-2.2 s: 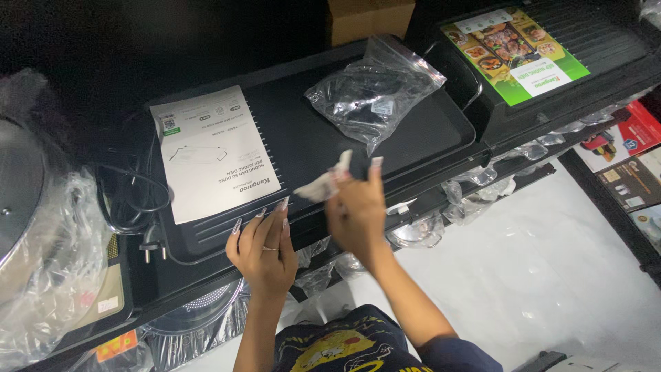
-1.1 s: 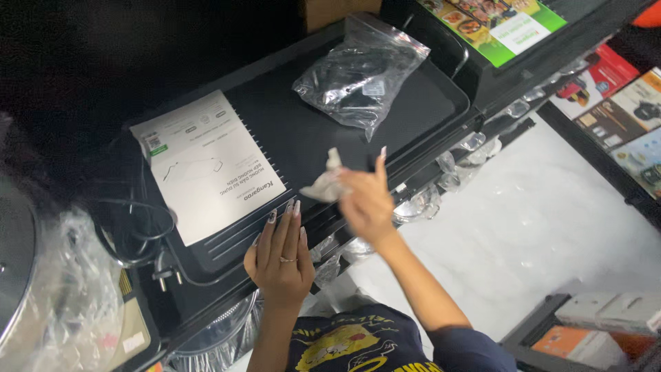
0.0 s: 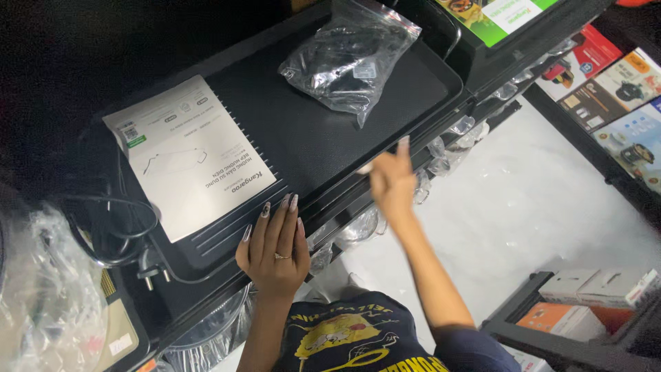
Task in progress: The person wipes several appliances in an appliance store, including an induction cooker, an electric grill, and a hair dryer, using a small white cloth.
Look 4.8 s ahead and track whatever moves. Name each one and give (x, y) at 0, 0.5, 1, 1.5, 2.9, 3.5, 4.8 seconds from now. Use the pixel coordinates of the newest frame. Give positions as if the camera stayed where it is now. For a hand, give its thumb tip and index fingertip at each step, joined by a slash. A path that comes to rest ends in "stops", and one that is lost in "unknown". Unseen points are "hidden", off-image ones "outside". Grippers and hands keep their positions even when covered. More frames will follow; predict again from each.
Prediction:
small white cloth: (366, 168) (323, 228) (414, 132) (411, 137) (510, 61) (533, 41) (506, 49)
left hand: (297, 222)/(292, 206) (293, 229)/(287, 210) (298, 219)/(288, 204) (361, 186)/(341, 171) (508, 79)/(512, 62) (505, 63)/(505, 34) (495, 75)/(496, 39)
right hand: (383, 154)/(376, 171) (285, 250)/(279, 234) (423, 132)/(420, 121) (424, 139)/(420, 125) (509, 76)/(514, 65) (534, 54)/(538, 42) (511, 66)/(515, 56)

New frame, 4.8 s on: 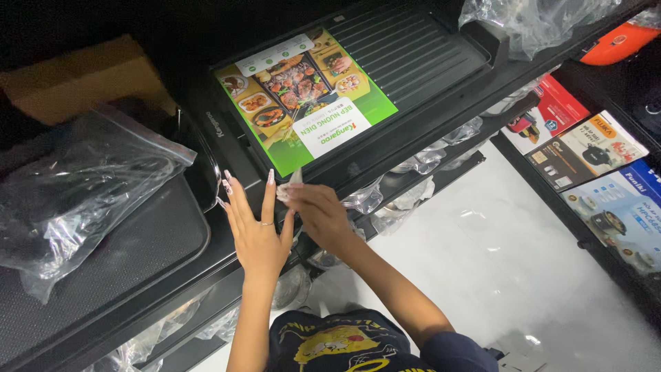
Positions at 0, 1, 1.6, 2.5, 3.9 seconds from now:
small white cloth: (290, 187) (310, 174) (356, 149) (431, 106) (450, 60)
left hand: (292, 210)/(270, 179) (292, 208)/(278, 176) (316, 194)/(297, 170) (333, 169)/(313, 154) (327, 168)/(311, 156)
right hand: (303, 205)/(295, 200) (313, 191)/(308, 184) (353, 163)/(357, 155) (428, 116)/(432, 111) (446, 72)/(439, 62)

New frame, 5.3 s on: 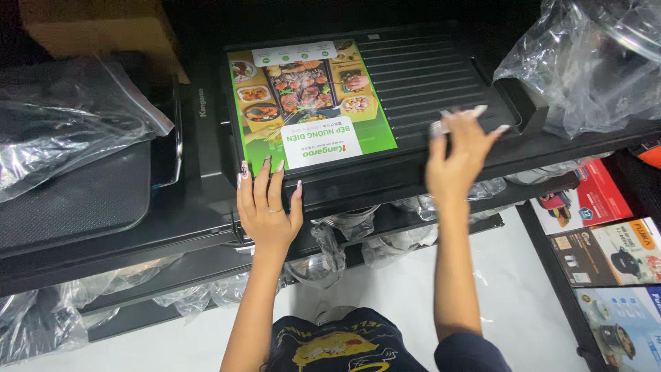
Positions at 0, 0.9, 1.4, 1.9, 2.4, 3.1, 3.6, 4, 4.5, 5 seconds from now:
small white cloth: (454, 121) (410, 127) (363, 139) (253, 175) (180, 202) outside outside outside outside outside
left hand: (297, 184)/(280, 167) (294, 187)/(279, 169) (286, 202)/(274, 175) (209, 255)/(189, 226) (84, 315)/(44, 292) outside outside outside outside outside
right hand: (436, 131)/(441, 116) (389, 157)/(390, 138) (344, 170)/(343, 149) (259, 189)/(249, 169) (189, 218)/(182, 193) outside outside outside outside outside

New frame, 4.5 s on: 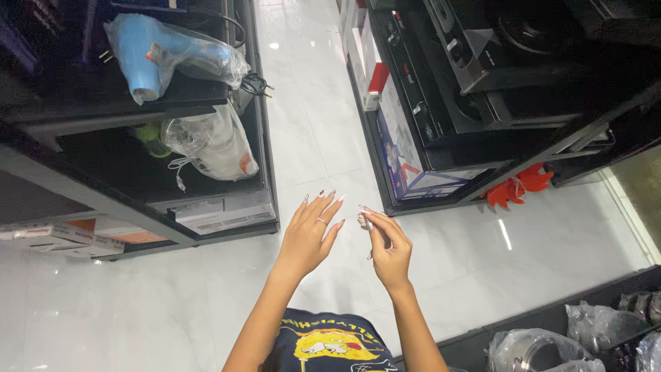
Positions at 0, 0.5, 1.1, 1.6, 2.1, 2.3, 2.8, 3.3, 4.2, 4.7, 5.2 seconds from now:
small white cloth: (365, 220) (311, 213) (187, 146) (170, 91) (183, 86) (184, 87) (198, 89) (147, 115) outside outside outside
left hand: (339, 225)/(340, 199) (283, 220)/(279, 195) (151, 161)/(135, 130) (132, 139)/(112, 107) (149, 124)/(126, 95) (153, 123)/(127, 95) (153, 123)/(126, 95) (101, 142)/(68, 112) outside outside outside
right hand: (371, 227)/(366, 214) (320, 217)/(311, 205) (197, 153)/(187, 143) (170, 109)/(161, 96) (183, 103)/(172, 87) (187, 96)/(182, 83) (195, 102)/(191, 89) (150, 132)/(141, 121) outside outside outside

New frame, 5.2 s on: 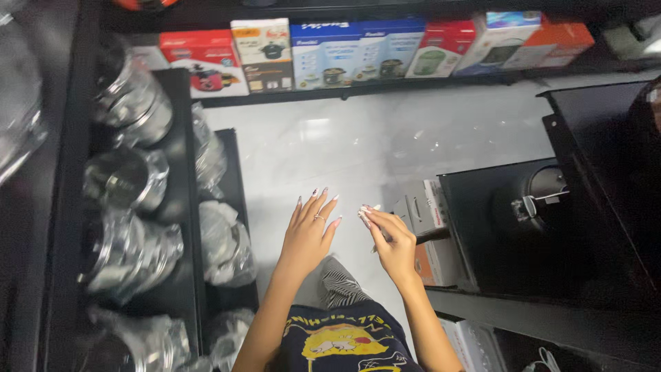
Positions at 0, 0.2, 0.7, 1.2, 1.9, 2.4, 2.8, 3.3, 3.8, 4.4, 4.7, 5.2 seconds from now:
small white cloth: (367, 213) (376, 170) (414, 89) (466, 51) (507, 180) (443, 329) outside outside outside outside hidden hidden
left hand: (338, 222)/(335, 198) (346, 177)/(345, 155) (387, 91)/(389, 75) (441, 45)/(452, 32) (501, 161)/(525, 168) (452, 303)/(471, 328) outside outside outside outside unknown
right hand: (369, 223)/(369, 212) (377, 179)/(377, 169) (415, 97)/(415, 87) (460, 60)/(466, 51) (496, 179)/(508, 179) (435, 318)/(445, 329) outside outside outside outside unknown

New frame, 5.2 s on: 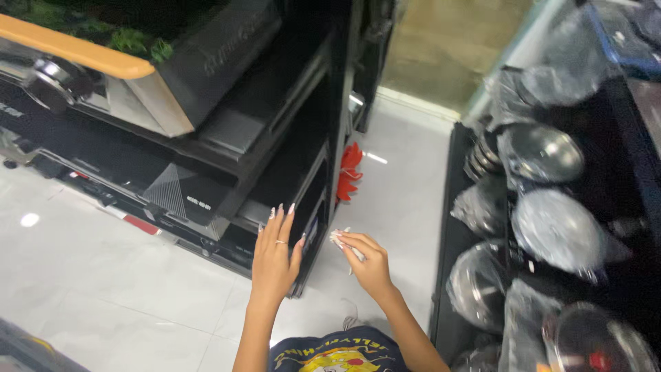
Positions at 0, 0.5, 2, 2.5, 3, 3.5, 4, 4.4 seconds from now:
small white cloth: (339, 238) (311, 183) hidden hidden hidden hidden hidden (305, 143)
left hand: (302, 241)/(289, 209) (288, 198)/(266, 177) (278, 209)/(265, 203) (283, 199)/(269, 200) (285, 188)/(274, 189) (289, 183)/(274, 190) (293, 183)/(276, 192) (293, 183)/(272, 187)
right hand: (344, 246)/(341, 236) (315, 187)/(308, 179) (293, 174)/(288, 169) (301, 165)/(293, 163) (291, 186)/(290, 186) (288, 180)/(285, 167) (298, 155)/(293, 153) (304, 152)/(297, 149)

